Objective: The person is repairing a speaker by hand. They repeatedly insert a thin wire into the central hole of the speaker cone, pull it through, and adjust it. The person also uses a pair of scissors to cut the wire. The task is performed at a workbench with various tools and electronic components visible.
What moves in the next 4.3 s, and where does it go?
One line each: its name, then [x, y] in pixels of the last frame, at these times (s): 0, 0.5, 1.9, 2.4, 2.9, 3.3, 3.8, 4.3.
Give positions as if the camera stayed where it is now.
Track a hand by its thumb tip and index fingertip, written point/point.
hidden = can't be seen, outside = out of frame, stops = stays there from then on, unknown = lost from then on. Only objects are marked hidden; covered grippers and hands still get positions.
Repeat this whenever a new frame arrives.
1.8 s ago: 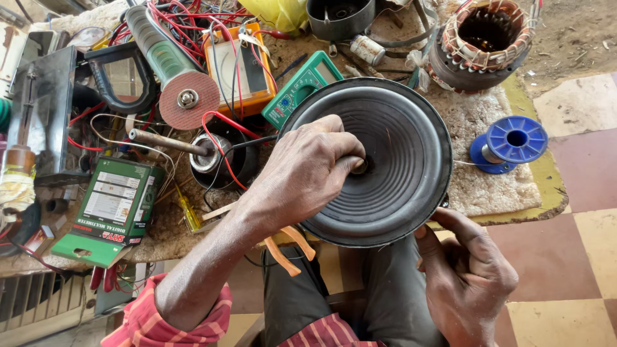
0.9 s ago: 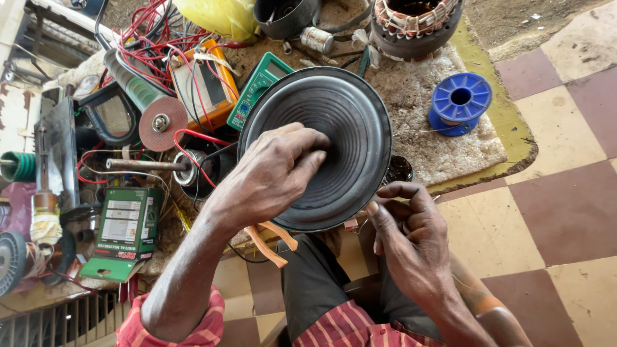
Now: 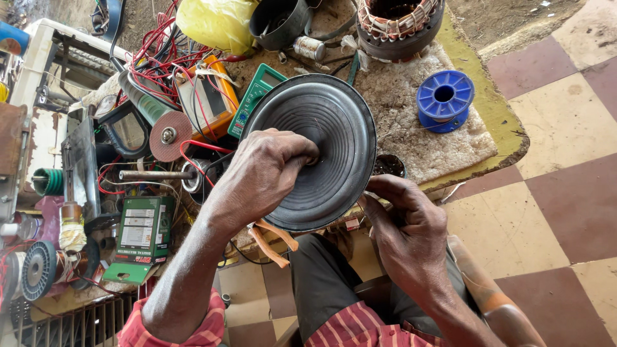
thin copper wire: [362, 216] [355, 217] [331, 251] [330, 250] [321, 244] [316, 241] stops
left hand: [305, 158]/[314, 152] [304, 164]/[312, 157] [275, 205]/[281, 185] [238, 267]/[228, 262] [308, 268]/[311, 250] [302, 259]/[306, 244] [303, 253]/[307, 241] [300, 255]/[300, 245]
right hand: [365, 202]/[369, 183] [356, 201]/[370, 179] [348, 275]/[377, 271] [346, 274]/[372, 275] [333, 274]/[351, 252] [335, 248]/[324, 234] [328, 247]/[328, 229] [324, 249]/[328, 235]

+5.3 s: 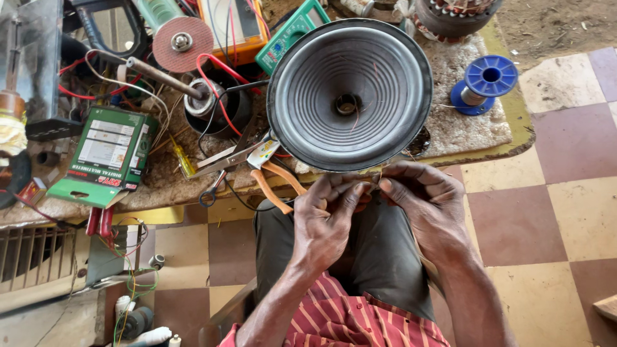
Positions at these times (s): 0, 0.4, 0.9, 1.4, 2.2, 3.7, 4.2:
thin copper wire: [374, 178] [367, 178] [365, 177] [358, 179] [350, 178] [361, 175] [364, 176]
left hand: [358, 190]/[358, 178] [358, 191]/[362, 178] [351, 190]/[356, 178] [351, 189]/[352, 176] [351, 190]/[329, 183] [350, 198]/[355, 177] [360, 187]/[359, 181]
right hand: [386, 185]/[389, 167] [373, 185]/[378, 170] [374, 183]/[372, 173] [369, 182]/[368, 174] [364, 181]/[365, 171] [372, 180]/[374, 168] [376, 179]/[377, 165]

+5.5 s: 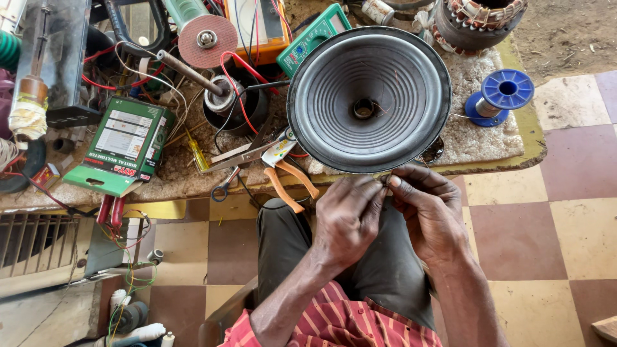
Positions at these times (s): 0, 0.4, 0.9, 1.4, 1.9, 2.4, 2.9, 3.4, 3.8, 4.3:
thin copper wire: [387, 180] [385, 179] [388, 175] [398, 172] [397, 173] [392, 173] [389, 176] [389, 173] [389, 173] [395, 170]
left hand: [381, 193]/[379, 182] [381, 185]/[383, 191] [370, 171]/[377, 183] [389, 168]/[391, 175] [381, 170]/[384, 175] [368, 168]/[370, 171] [372, 167]/[373, 175] [372, 166]/[374, 173] [372, 166]/[373, 175] [384, 171]/[387, 176]
right hand: [397, 180]/[398, 170] [398, 183]/[393, 173] [404, 178]/[401, 168] [409, 180]/[404, 170] [409, 177]/[407, 169] [407, 176]/[415, 166] [400, 181]/[401, 164] [401, 175]/[400, 164] [402, 178]/[400, 163] [406, 169]/[412, 158]

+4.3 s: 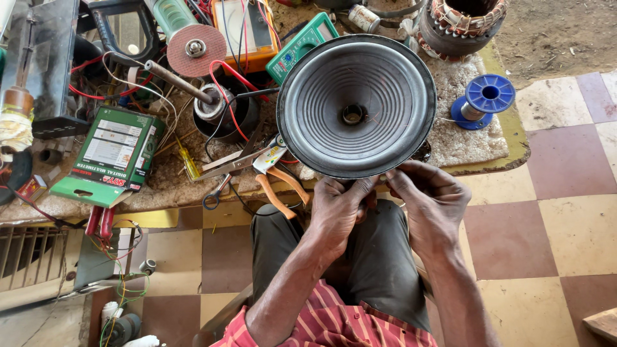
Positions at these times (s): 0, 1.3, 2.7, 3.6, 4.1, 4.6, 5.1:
left hand: [373, 176]/[376, 180] [382, 177]/[382, 172] [377, 173]/[376, 173] [381, 178]/[382, 177] [379, 171]/[379, 178] [383, 222]/[372, 197] [412, 131]/[411, 105]
right hand: [394, 173]/[400, 162] [397, 176]/[429, 169] [394, 180]/[423, 169] [397, 175]/[424, 174] [387, 184]/[391, 171] [388, 178]/[392, 167] [391, 181]/[396, 170]

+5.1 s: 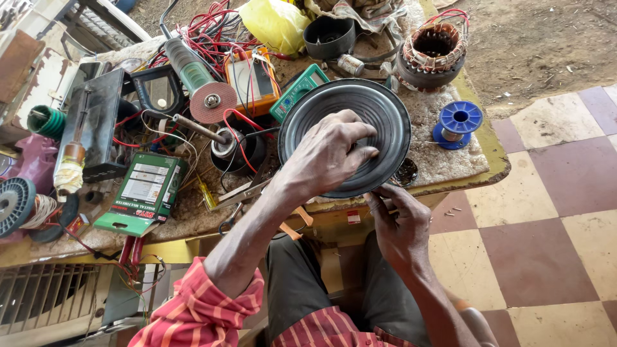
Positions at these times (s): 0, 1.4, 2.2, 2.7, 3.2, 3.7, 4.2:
thin copper wire: hidden [356, 137] [356, 129] [344, 101] [343, 95] [343, 99] [342, 144]
left hand: [375, 152]/[373, 132] [355, 129]/[350, 128] [354, 125]/[351, 126] [337, 87]/[337, 92] [338, 76]/[337, 84] [340, 85]/[338, 92] [337, 153]/[336, 148]
right hand: [370, 195]/[374, 186] [365, 195]/[371, 183] [368, 194]/[377, 187] [368, 186]/[379, 171] [368, 187]/[373, 177] [365, 187]/[360, 188] [362, 183]/[362, 179]

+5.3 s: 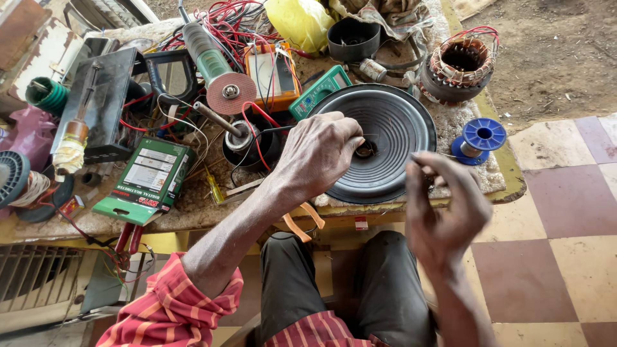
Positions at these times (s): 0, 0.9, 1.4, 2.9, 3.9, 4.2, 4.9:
round black speaker: [369, 144] [369, 144] [369, 144] [367, 143] [354, 143] stops
thin copper wire: [368, 135] [358, 135] [336, 135] [315, 104] [246, 216] [240, 220] [234, 254]
left hand: [361, 142]/[355, 140] [340, 134]/[340, 142] [306, 136]/[314, 145] [310, 104]/[311, 110] [228, 235]/[230, 229] [221, 240]/[224, 237] [211, 275]/[216, 270]
right hand: [413, 165]/[420, 159] [369, 152]/[376, 127] [367, 155]/[375, 131] [406, 188]/[414, 180] [337, 166]/[340, 148] [303, 145]/[309, 138] [257, 114]/[259, 102]

